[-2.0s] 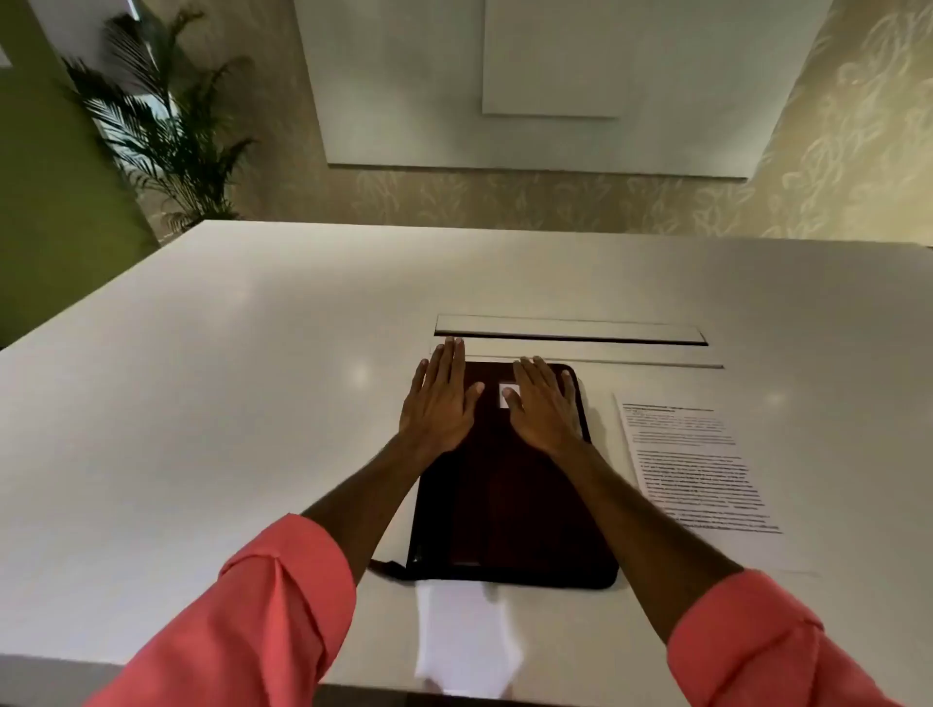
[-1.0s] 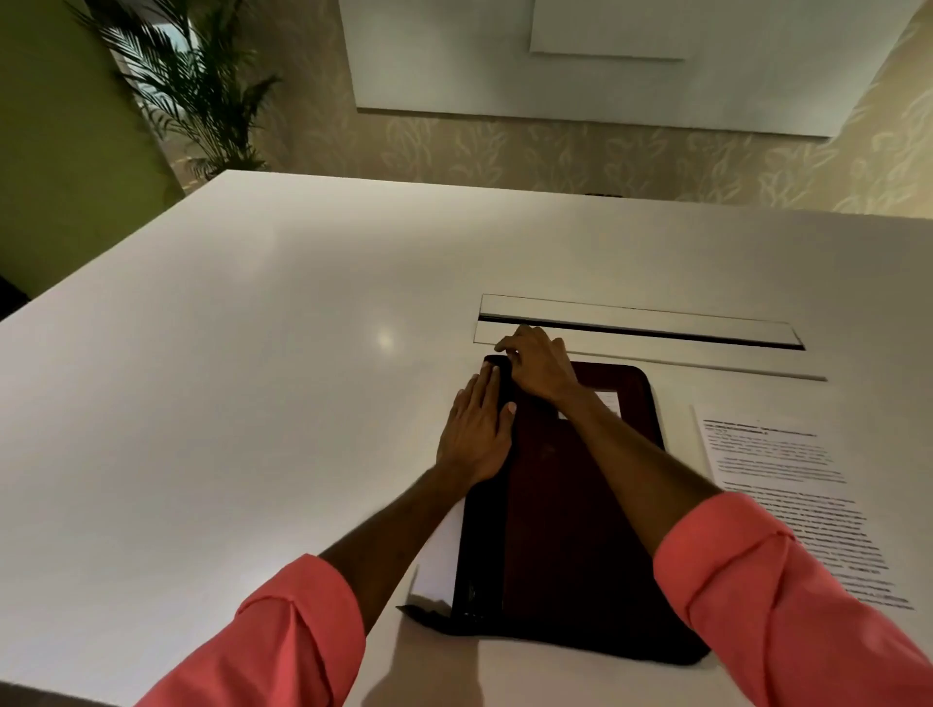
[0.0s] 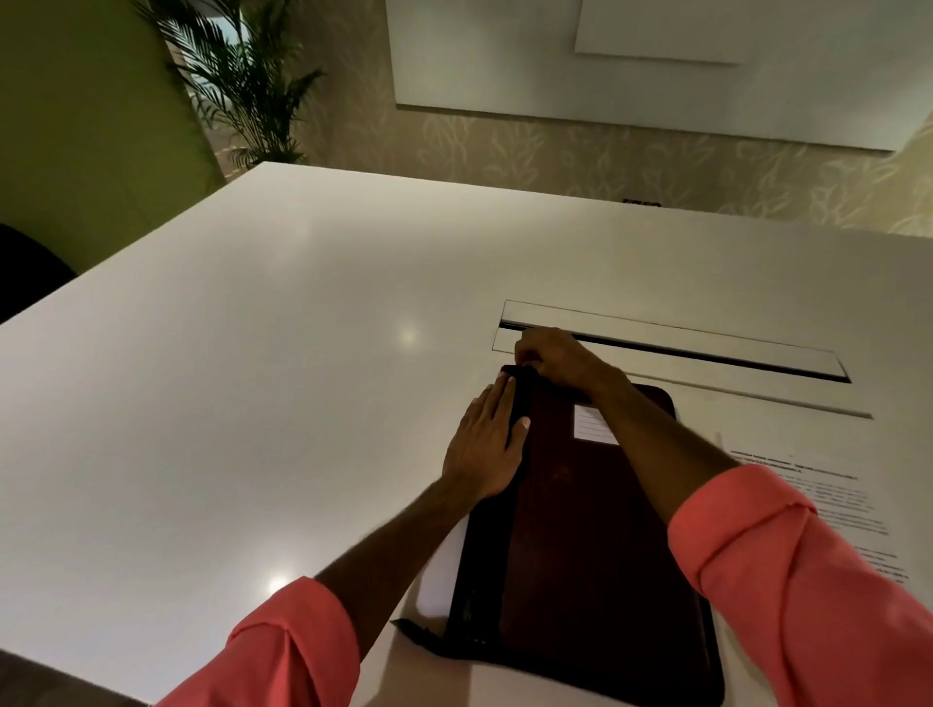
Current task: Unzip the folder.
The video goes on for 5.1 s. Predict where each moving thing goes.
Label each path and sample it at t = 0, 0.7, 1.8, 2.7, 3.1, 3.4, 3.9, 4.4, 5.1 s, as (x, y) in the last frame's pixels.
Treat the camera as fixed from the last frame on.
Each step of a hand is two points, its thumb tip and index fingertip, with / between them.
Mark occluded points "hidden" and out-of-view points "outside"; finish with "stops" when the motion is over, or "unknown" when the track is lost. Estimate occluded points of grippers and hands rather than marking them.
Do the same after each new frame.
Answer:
maroon zippered folder: (583, 528) (588, 526) (584, 523) (596, 537) (596, 542) (596, 556) (592, 561) (590, 555) (583, 547)
left hand: (523, 415)/(508, 377) (522, 416)/(508, 378) (525, 421)/(507, 383) (525, 533)/(526, 477) (528, 534)/(527, 478) (528, 540)/(525, 484) (506, 537)/(515, 484) stops
right hand: (534, 362)/(530, 367) (634, 376)/(628, 377) (711, 473)/(704, 470) (729, 543)/(718, 546) (744, 627)/(735, 629) (749, 691)/(741, 692) outside (529, 698)/(523, 703) (410, 687)/(428, 657)

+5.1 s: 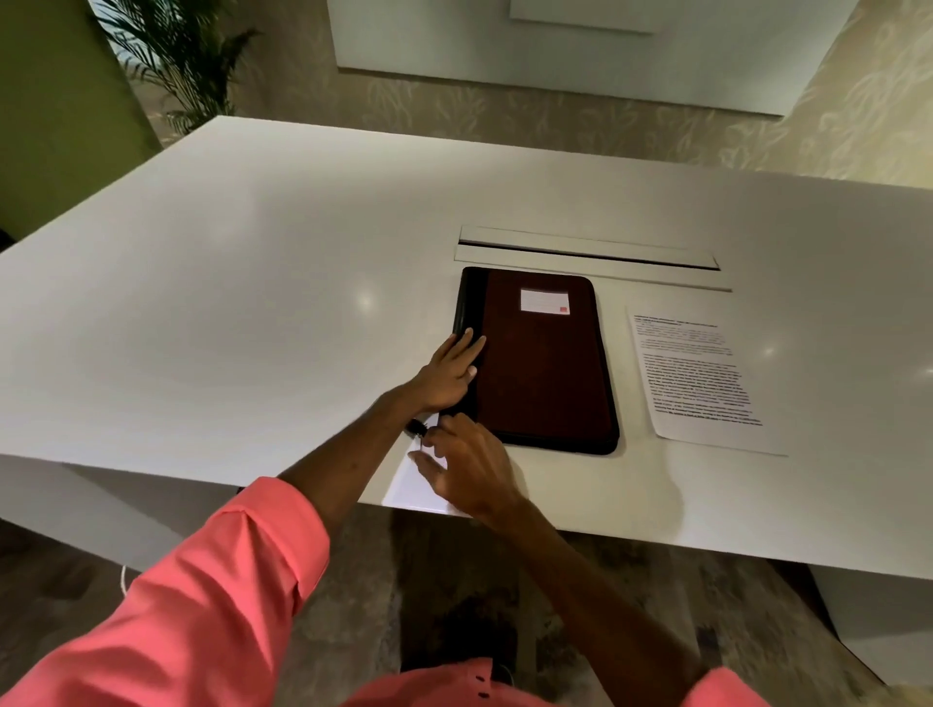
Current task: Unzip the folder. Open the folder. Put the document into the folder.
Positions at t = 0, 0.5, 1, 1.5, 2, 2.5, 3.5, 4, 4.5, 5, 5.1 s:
maroon zippered folder: (528, 357) (520, 356) (524, 358) (519, 337) (464, 336) (449, 353) (438, 356) stops
printed paper document: (697, 376) (697, 376) (697, 376) (697, 376) (697, 376) (697, 376) (697, 376) (697, 376) (697, 376) (713, 372) (716, 358)
left hand: (470, 368)/(480, 337) (471, 354)/(473, 330) (479, 352)/(469, 323) (518, 234)/(510, 210) (381, 233)/(386, 187) (336, 295)/(301, 276) (490, 315)/(462, 286) (657, 338)/(627, 304) (699, 363)/(671, 328) (698, 356)/(673, 317) (687, 333)/(644, 301)
right hand: (416, 449)/(426, 440) (564, 375)/(561, 366) (602, 367)/(617, 350) (574, 266)/(566, 247) (433, 295)/(427, 264) (429, 348)/(437, 321) (565, 342)/(572, 319) (689, 349)/(697, 329) (752, 368)/(758, 364) (748, 356)/(747, 356) (756, 343)/(756, 340)

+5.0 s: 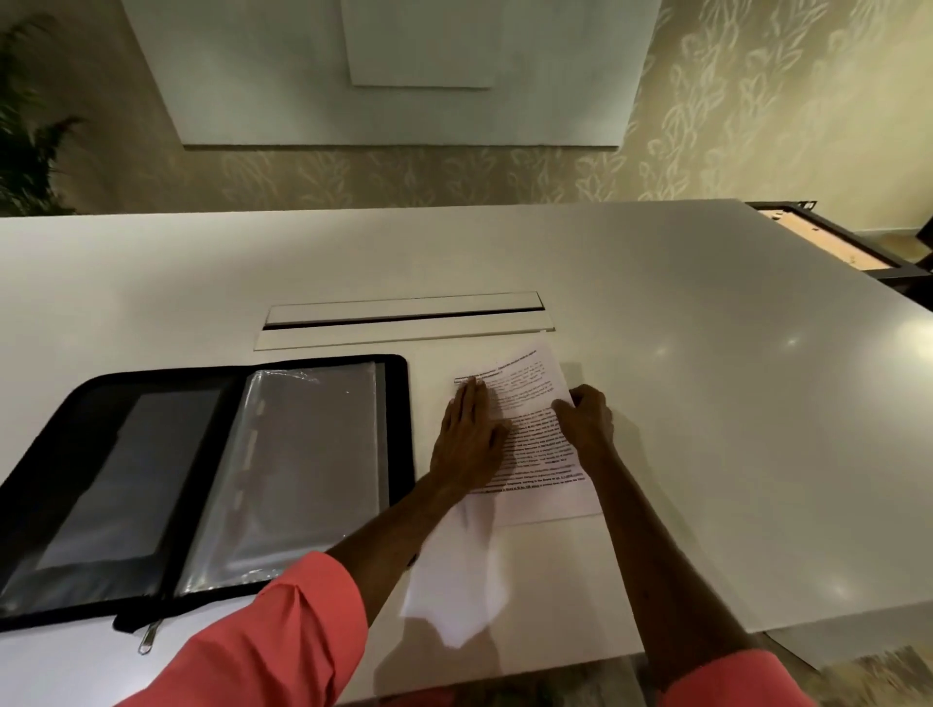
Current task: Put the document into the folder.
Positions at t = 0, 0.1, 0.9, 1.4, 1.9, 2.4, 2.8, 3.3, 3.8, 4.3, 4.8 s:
printed paper document: (525, 431) (522, 417) (518, 346) (434, 336) (321, 349) (324, 338) (361, 253) (337, 226) (305, 260) (319, 287) (327, 310)
left hand: (506, 418)/(479, 379) (488, 396)/(444, 368) (462, 370)/(464, 349) (373, 345)/(391, 336) (264, 356)/(278, 347) (236, 361)/(248, 357) (267, 385)/(277, 366) (277, 387)/(287, 370) (281, 386)/(288, 359) (281, 384)/(284, 361) (276, 376)/(280, 361)
right hand: (559, 405)/(562, 404) (560, 392)/(563, 387) (552, 375)/(551, 356) (494, 326)/(487, 345) (358, 322)/(360, 322) (363, 317)/(364, 318) (402, 276)/(402, 266) (376, 261)/(378, 252) (352, 280)/(346, 278) (358, 295)/(355, 293) (354, 313)/(355, 306)

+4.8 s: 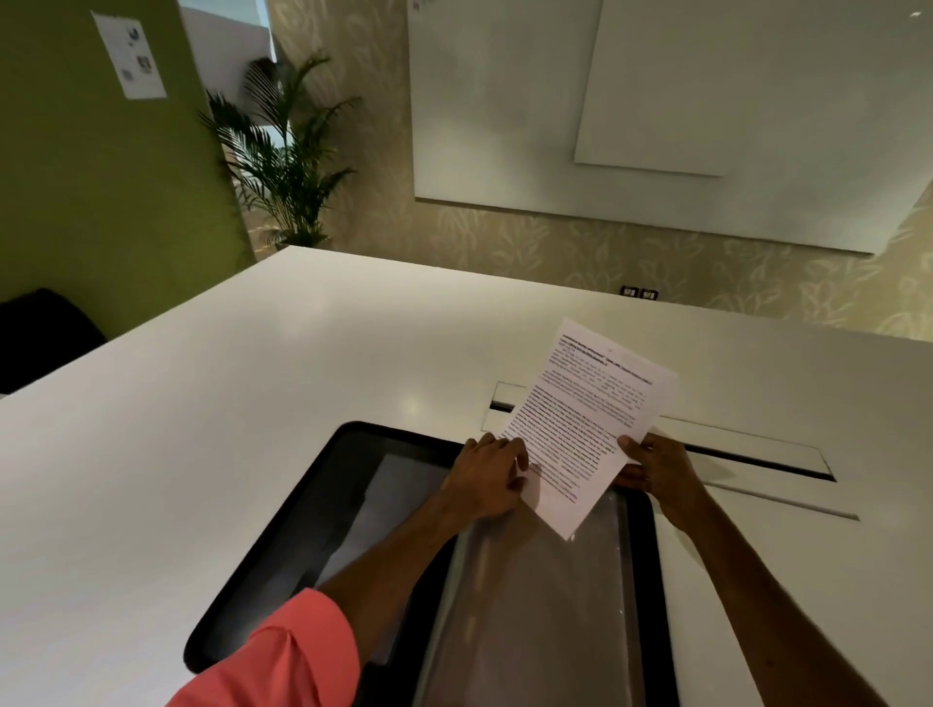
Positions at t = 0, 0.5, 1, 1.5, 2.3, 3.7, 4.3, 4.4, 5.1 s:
printed paper document: (586, 424) (581, 419) (584, 425) (566, 434) (546, 468) (548, 524) (544, 550) (544, 552) (539, 575)
left hand: (514, 479)/(519, 462) (478, 462)/(486, 447) (486, 461)/(500, 447) (484, 471)/(498, 456) (556, 477)/(548, 463) (546, 473)/(546, 464) (525, 469)/(527, 459) stops
right hand: (616, 436)/(614, 426) (622, 431)/(621, 420) (626, 435)/(625, 427) (607, 431)/(605, 424) (587, 436)/(584, 426) (605, 452)/(607, 458) (589, 446)/(587, 440) (583, 450)/(578, 444) (582, 475)/(576, 469)

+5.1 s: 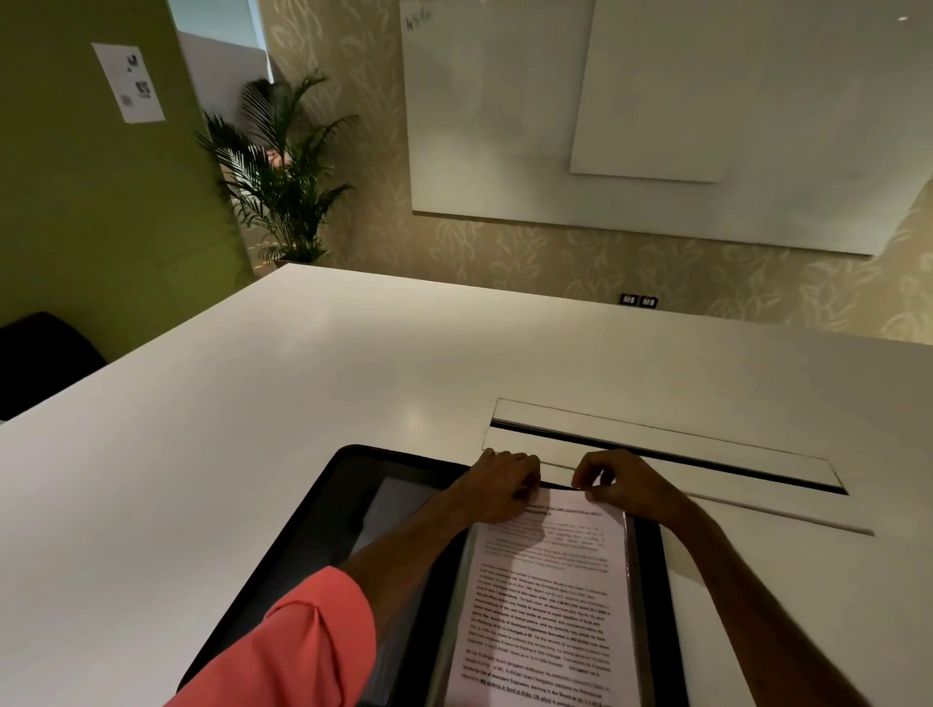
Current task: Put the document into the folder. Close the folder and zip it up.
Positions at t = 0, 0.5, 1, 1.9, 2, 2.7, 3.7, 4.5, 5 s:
maroon zippered folder: (443, 598) (443, 598) (443, 598) (443, 598) (443, 598) (443, 598) (429, 644) (568, 664) (567, 663)
printed paper document: (545, 606) (548, 624) (544, 634) (543, 657) (543, 657) (543, 657) (543, 657) (543, 657) hidden
left hand: (530, 487)/(530, 482) (529, 488)/(532, 484) (537, 500)/(533, 484) (503, 533)/(510, 490) (488, 545)/(491, 496) (301, 542)/(298, 505) (267, 461)/(290, 446) (558, 616)/(565, 549) (549, 640)/(549, 580)
right hand: (587, 497)/(581, 490) (576, 511)/(582, 504) (582, 525)/(587, 503) (606, 520)/(606, 497) (594, 524)/(590, 495) (385, 553)/(408, 521) (364, 531)/(381, 500) (649, 585)/(630, 586) (668, 671)/(678, 621)

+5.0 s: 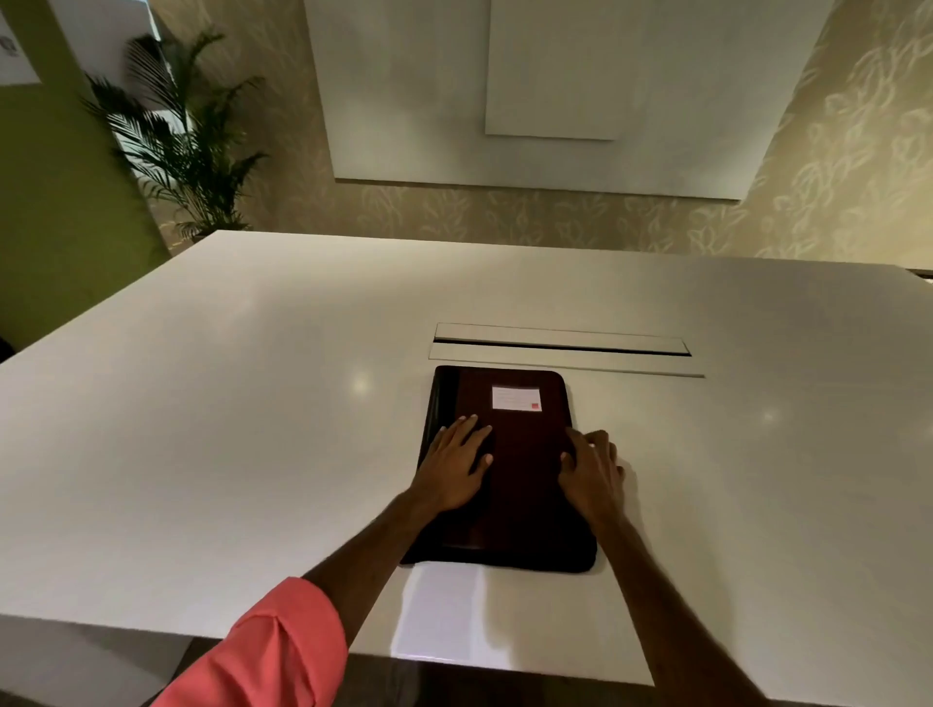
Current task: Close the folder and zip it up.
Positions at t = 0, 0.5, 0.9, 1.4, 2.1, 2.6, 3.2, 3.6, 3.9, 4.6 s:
left hand: (488, 452)/(486, 421) (457, 465)/(459, 444) (370, 516)/(395, 507) (376, 553)/(390, 547) (364, 548)/(371, 546) (369, 521)/(371, 524) (493, 494)/(483, 454) (495, 495)/(485, 455) stops
right hand: (566, 456)/(572, 431) (536, 461)/(552, 429) (408, 532)/(418, 552) (388, 557)/(403, 556) (414, 562)/(423, 570) (507, 568)/(517, 588) (511, 588)/(514, 597) (589, 576)/(596, 588) (612, 553)/(615, 563) (617, 520)/(623, 530)

